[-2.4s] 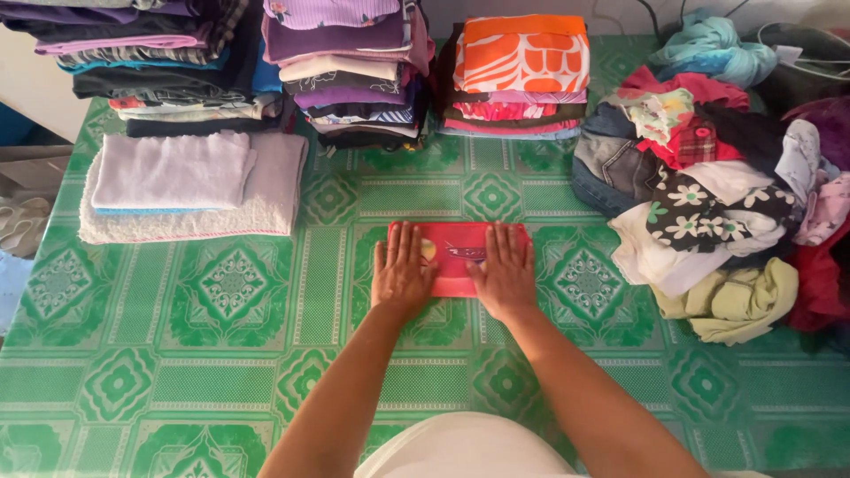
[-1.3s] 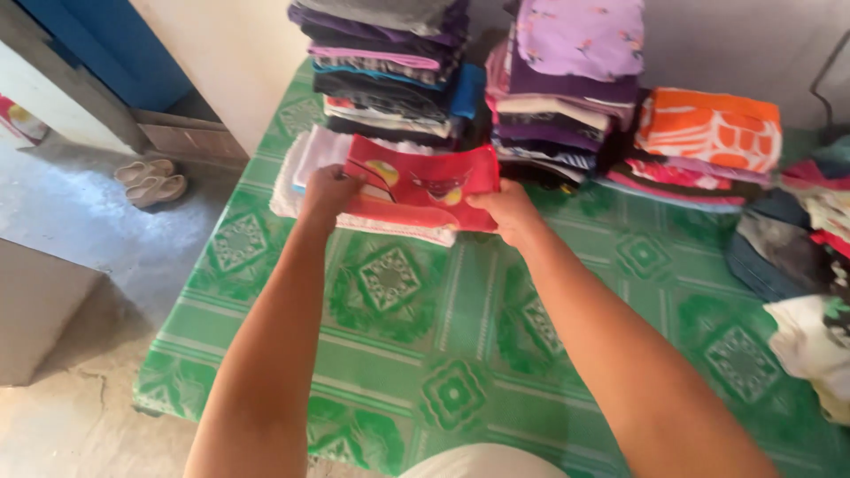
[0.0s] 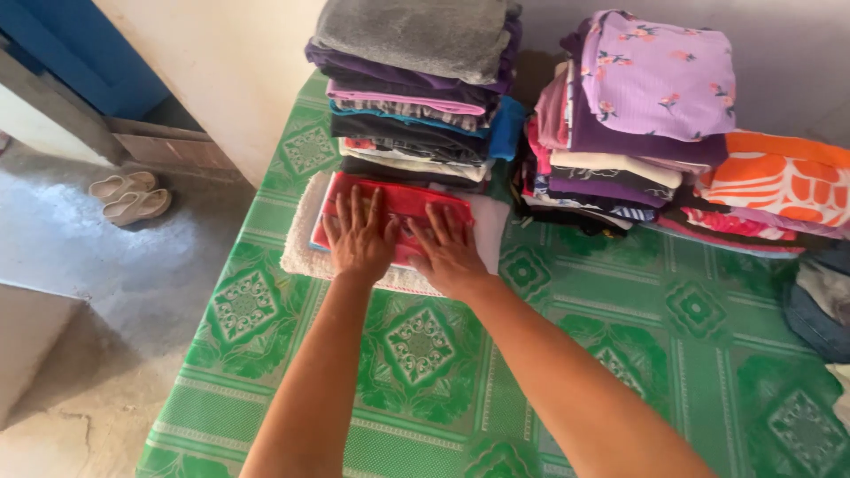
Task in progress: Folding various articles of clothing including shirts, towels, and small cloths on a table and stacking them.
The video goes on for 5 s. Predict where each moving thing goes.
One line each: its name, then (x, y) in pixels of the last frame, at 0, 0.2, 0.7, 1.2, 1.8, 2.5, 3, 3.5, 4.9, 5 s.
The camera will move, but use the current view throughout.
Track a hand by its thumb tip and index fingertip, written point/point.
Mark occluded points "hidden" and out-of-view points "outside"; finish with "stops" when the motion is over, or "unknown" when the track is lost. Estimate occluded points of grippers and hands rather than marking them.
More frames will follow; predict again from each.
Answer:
red cartoon-print cloth: (398, 219) (392, 223) (374, 202) stops
white cloth with colorful flowers: outside outside outside outside outside outside (794, 409) (759, 355) (633, 371) (627, 372)
left hand: (395, 221)/(376, 188) (393, 223)/(372, 193) (514, 281)/(491, 249) (739, 338)/(712, 322) outside outside outside (757, 340)/(754, 333) (622, 364)/(612, 325) (620, 366)/(613, 327)
right hand: (410, 260)/(413, 218) (413, 266)/(417, 224) (534, 303)/(545, 264) (755, 351)/(778, 320) outside outside outside outside (633, 370)/(639, 333) (617, 370)/(625, 332)

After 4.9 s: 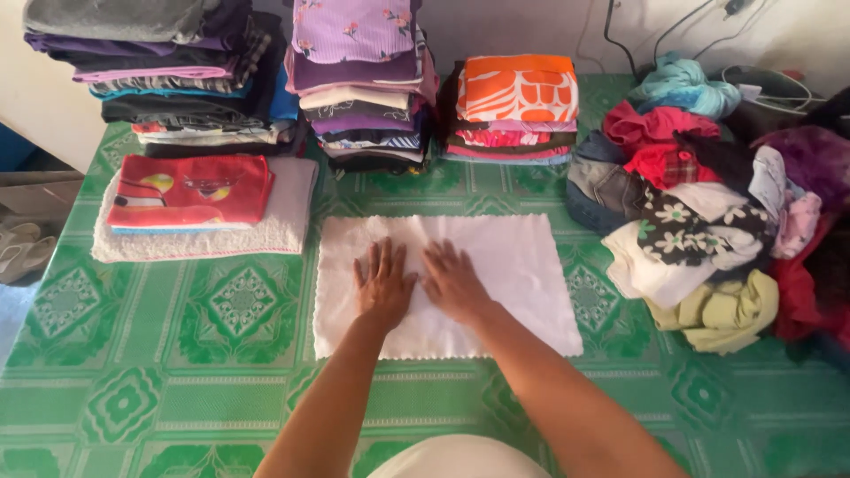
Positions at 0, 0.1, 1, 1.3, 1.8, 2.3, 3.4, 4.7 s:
white cloth with colorful flowers: (445, 287) (440, 285) (443, 291) (431, 292) (476, 294) (499, 298) (494, 297) (471, 261)
left hand: (414, 276)/(401, 245) (409, 277)/(399, 246) (402, 279)/(392, 249) (338, 301)/(298, 283) (476, 274)/(462, 239) (494, 301)/(493, 269) (433, 349)/(450, 329) (415, 254)/(406, 246)
right hand: (425, 279)/(429, 248) (418, 284)/(421, 251) (522, 248)/(562, 228) (486, 295)/(489, 266) (561, 265)/(540, 266) (529, 280)/(540, 247) (528, 354)/(508, 323) (527, 245)/(531, 242)

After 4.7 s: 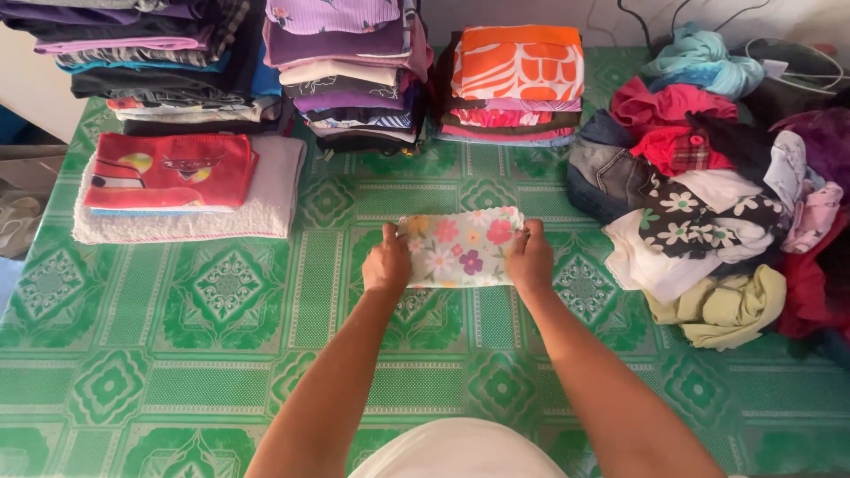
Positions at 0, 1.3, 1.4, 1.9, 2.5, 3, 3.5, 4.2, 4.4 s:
white cloth with colorful flowers: (460, 248) (458, 252) (443, 240) (272, 179) (250, 193) (252, 196) (243, 192) (173, 163) (173, 163)
left hand: (404, 239)/(395, 230) (406, 257)/(401, 255) (385, 250)/(385, 246) (151, 191)/(156, 182) (120, 180)/(121, 171) (159, 165)/(117, 129) (169, 166)/(141, 140) (239, 172)/(215, 134) (319, 188)/(298, 144)
right hand: (520, 231)/(524, 227) (487, 262)/(498, 252) (469, 251)/(471, 236) (266, 181)/(257, 138) (221, 178)/(214, 140) (189, 181)/(180, 141) (189, 197)/(198, 155) (252, 199)/(267, 140) (324, 204)/(346, 147)

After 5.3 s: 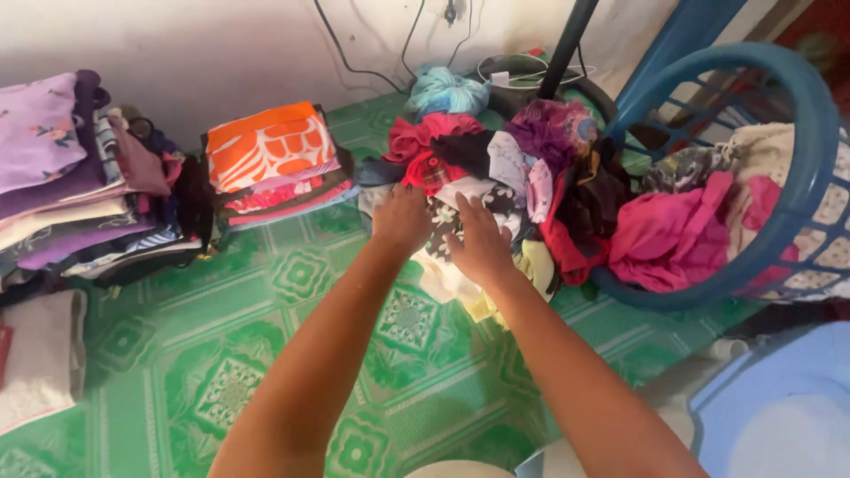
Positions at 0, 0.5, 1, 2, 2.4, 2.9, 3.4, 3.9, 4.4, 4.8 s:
pink and blue paisley bandana: (518, 170) (520, 174) (463, 171) (333, 379) (270, 362) (260, 348) (279, 365) (210, 262) (254, 338) (266, 355)
left hand: (436, 218)/(420, 197) (499, 178)/(481, 171) (404, 185)/(408, 183) (358, 369)/(349, 355) (105, 333)/(104, 335) (199, 356)/(194, 334) (221, 346)/(195, 320) (48, 279)/(31, 279) (113, 433)/(96, 414) (232, 443)/(195, 413)
right hand: (447, 238)/(461, 193) (486, 212)/(493, 200) (478, 216)/(489, 193) (403, 338)/(391, 327) (401, 291)/(404, 286) (376, 294)/(384, 292) (383, 275)/(384, 279) (382, 202)/(383, 193) (410, 331)/(404, 307) (350, 374)/(360, 325)

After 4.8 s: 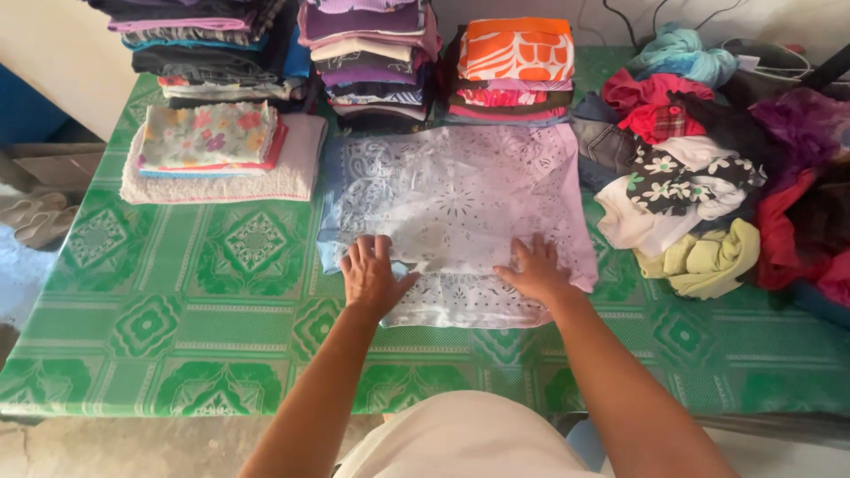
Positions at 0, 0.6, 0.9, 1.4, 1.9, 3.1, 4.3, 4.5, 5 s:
pink and blue paisley bandana: (456, 219) (453, 230) (451, 231) (450, 233) (439, 250) (432, 221) (441, 244) stops
left hand: (404, 277)/(388, 241) (356, 292)/(343, 255) (398, 315)/(362, 274) (433, 327)/(424, 294) (355, 325)/(362, 317) (355, 187)/(331, 162) (387, 212)/(368, 186) (444, 222)/(430, 191) (471, 244)/(463, 212)
right hand: (496, 273)/(515, 239) (445, 292)/(456, 244) (444, 322)/(463, 263) (472, 298)/(462, 289) (528, 306)/(522, 304) (491, 196)/(511, 163) (485, 248)/(500, 215) (473, 250)/(490, 216) (503, 241)/(523, 209)

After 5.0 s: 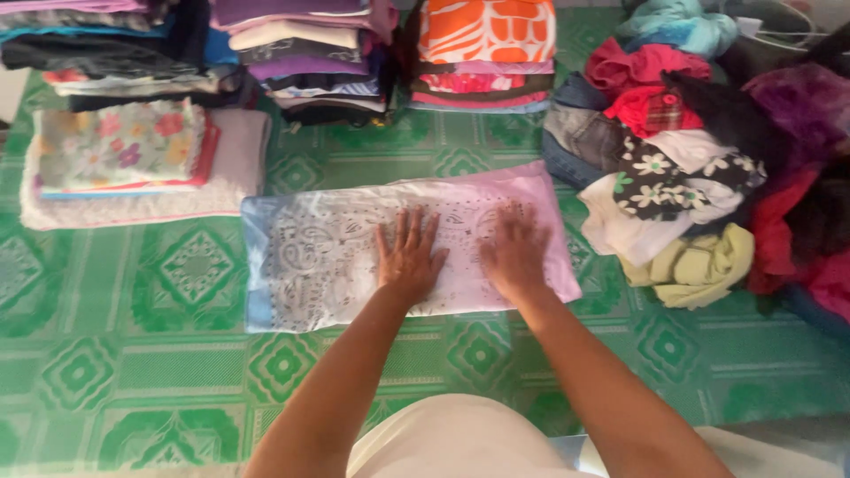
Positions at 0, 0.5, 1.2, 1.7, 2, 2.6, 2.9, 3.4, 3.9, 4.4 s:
pink and blue paisley bandana: (414, 250) (408, 258) (415, 267) (412, 260) (413, 257) (406, 251) (404, 251) (401, 244) (406, 251) (401, 259)
left hand: (445, 252)/(434, 215) (283, 273)/(262, 244) (360, 210)/(359, 183) (368, 210)/(367, 201) (369, 199)/(369, 180) (388, 204)/(388, 184) (400, 217)/(384, 186) (391, 240)/(376, 204) (272, 284)/(230, 270) (366, 284)/(339, 249)
right hand: (480, 245)/(501, 208) (445, 274)/(455, 234) (412, 208)/(403, 177) (401, 211)/(400, 194) (403, 191)/(406, 171) (449, 202)/(456, 190) (480, 192)/(485, 182) (406, 244)/(408, 208) (403, 286)/(414, 236) (379, 310)/(382, 267)

